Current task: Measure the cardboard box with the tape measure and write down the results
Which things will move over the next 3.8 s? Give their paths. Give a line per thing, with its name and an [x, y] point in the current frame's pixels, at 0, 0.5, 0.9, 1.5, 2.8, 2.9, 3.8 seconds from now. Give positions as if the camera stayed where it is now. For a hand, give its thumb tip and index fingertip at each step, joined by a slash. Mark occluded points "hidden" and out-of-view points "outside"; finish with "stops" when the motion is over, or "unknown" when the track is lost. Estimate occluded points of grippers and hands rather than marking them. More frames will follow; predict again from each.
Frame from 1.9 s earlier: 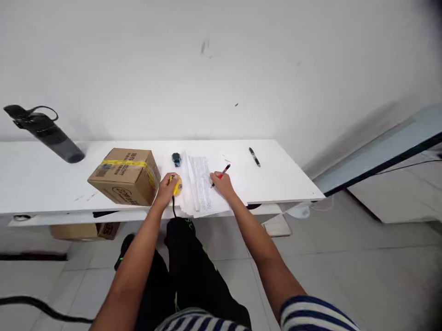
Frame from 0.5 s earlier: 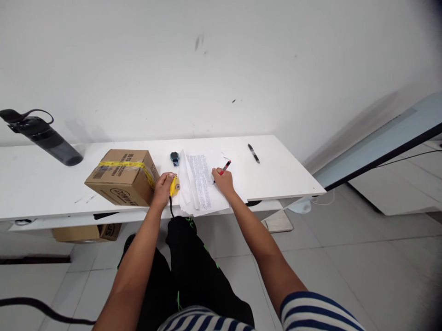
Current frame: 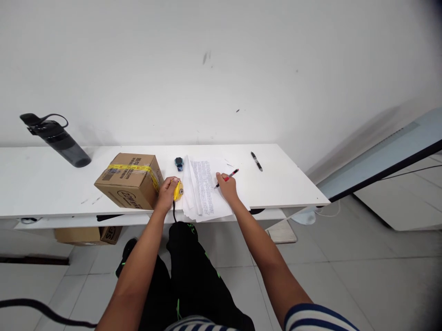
red pen: [227, 178] [225, 177] [221, 180] [221, 180] [217, 178] [213, 178] [209, 168]
right hand: [217, 174]/[226, 183] [217, 171]/[212, 176] [214, 175]/[214, 172] [216, 176]/[212, 173] [215, 176]/[215, 169] stops

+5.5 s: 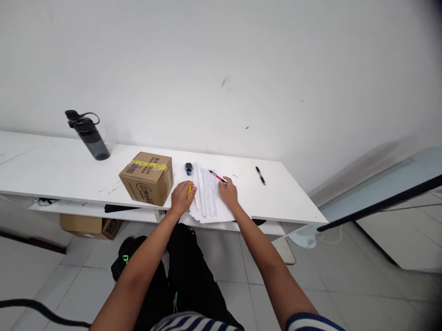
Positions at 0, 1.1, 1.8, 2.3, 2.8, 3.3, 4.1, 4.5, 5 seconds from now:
small cardboard box with yellow tape: [147, 177] [147, 191] [150, 188] [150, 186] [151, 191] [158, 187] [163, 196] [166, 190] [163, 191]
yellow tape measure: [190, 190] [130, 162] [164, 166] [172, 170] [132, 163] [154, 155] [152, 166] [186, 191] [175, 182]
red pen: [218, 177] hidden hidden hidden [207, 183] stops
left hand: [195, 187]/[195, 185] [137, 177]/[125, 165] [139, 176]/[133, 167] [138, 175]/[132, 167] [138, 176]/[129, 164] [152, 188]/[143, 177] [148, 177]/[150, 167] stops
right hand: [218, 182]/[220, 176] [124, 167]/[132, 160] [160, 175]/[166, 164] [167, 176]/[174, 165] [127, 169]/[136, 161] [146, 156]/[157, 152] [149, 170]/[148, 156] [182, 196]/[185, 179] [170, 188]/[172, 170]

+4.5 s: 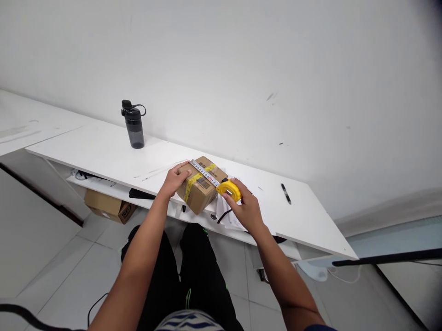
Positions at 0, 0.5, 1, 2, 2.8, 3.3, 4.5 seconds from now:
small cardboard box with yellow tape: [200, 186] [197, 186] [198, 190] hidden [182, 187] [182, 182] [182, 185]
yellow tape measure: [229, 190] [220, 180] [197, 155] [185, 165] [174, 162] [217, 175] [174, 163]
right hand: [226, 195]/[229, 179] [215, 184]/[218, 168] [195, 161]/[198, 143] [181, 167]/[187, 154] [172, 168]/[172, 153] [215, 181]/[214, 167] [172, 170]/[174, 152]

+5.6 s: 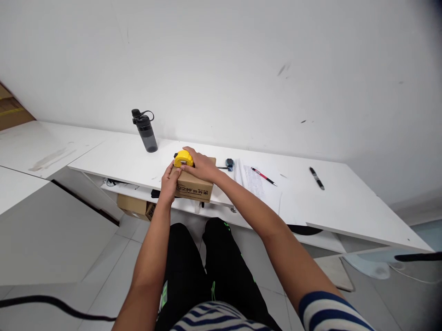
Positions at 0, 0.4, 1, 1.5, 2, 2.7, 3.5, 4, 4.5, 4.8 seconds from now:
small cardboard box with yellow tape: [194, 181] [195, 182] [196, 184] [196, 184] [194, 182] [196, 178] [196, 177] [192, 171] stops
yellow tape measure: [183, 160] [181, 159] [177, 159] [180, 161] [181, 160] [224, 163] [232, 166] [208, 158] [238, 211] [259, 198]
left hand: [179, 169]/[175, 160] [180, 169]/[176, 161] [179, 170]/[176, 163] [180, 170]/[177, 163] [175, 164]/[174, 163] [180, 164]/[181, 157] [180, 163]/[176, 158] [176, 155]/[164, 145] [245, 214]/[240, 203] [270, 207]/[262, 195]
right hand: [182, 166]/[182, 149] [181, 165]/[180, 154] [179, 167]/[174, 154] [183, 169]/[179, 156] [183, 169]/[180, 156] [225, 172]/[221, 160] [234, 174]/[230, 162] [210, 168]/[209, 156] [265, 223]/[243, 199] [278, 176]/[278, 174]

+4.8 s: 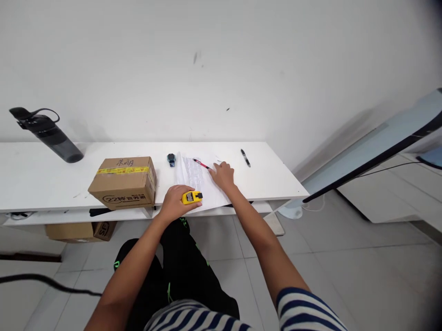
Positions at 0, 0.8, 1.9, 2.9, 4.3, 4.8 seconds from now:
yellow tape measure: [191, 197] [188, 183] [189, 184] [188, 183] [182, 181] [147, 173]
red pen: [203, 165] [218, 180] [217, 180] [218, 180] [200, 167] [199, 172]
left hand: [200, 204]/[195, 193] [193, 187]/[187, 179] [195, 191]/[190, 183] [195, 190]/[190, 184] [185, 183]/[182, 181] [131, 177]/[143, 160]
right hand: [211, 169]/[213, 167] [206, 177]/[205, 181] [204, 178]/[206, 186] [206, 178]/[208, 186] [206, 176]/[207, 166] [160, 182]/[150, 176]

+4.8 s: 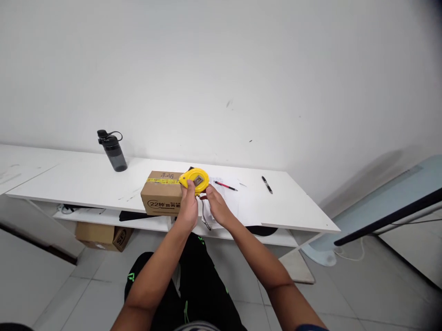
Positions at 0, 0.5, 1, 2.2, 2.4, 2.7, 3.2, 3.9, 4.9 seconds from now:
small cardboard box with yellow tape: [163, 192] [163, 195] [176, 202] [175, 201] [174, 201] [175, 197] [175, 204] [171, 202] [176, 202]
yellow tape measure: [195, 180] [173, 178] [150, 182] [156, 181] [147, 179] [158, 173] [154, 177] [156, 176] [166, 184]
left hand: [186, 180]/[190, 171] [158, 184]/[158, 175] [150, 189]/[143, 182] [150, 188]/[148, 181] [148, 188]/[139, 180] [168, 197]/[143, 194] [152, 184]/[157, 179] stops
right hand: [207, 187]/[195, 183] [172, 178]/[177, 171] [148, 186]/[150, 175] [158, 187]/[153, 172] [147, 184]/[146, 166] [156, 173]/[161, 159] [150, 181]/[153, 167] [154, 181]/[150, 169] [165, 189]/[163, 179]

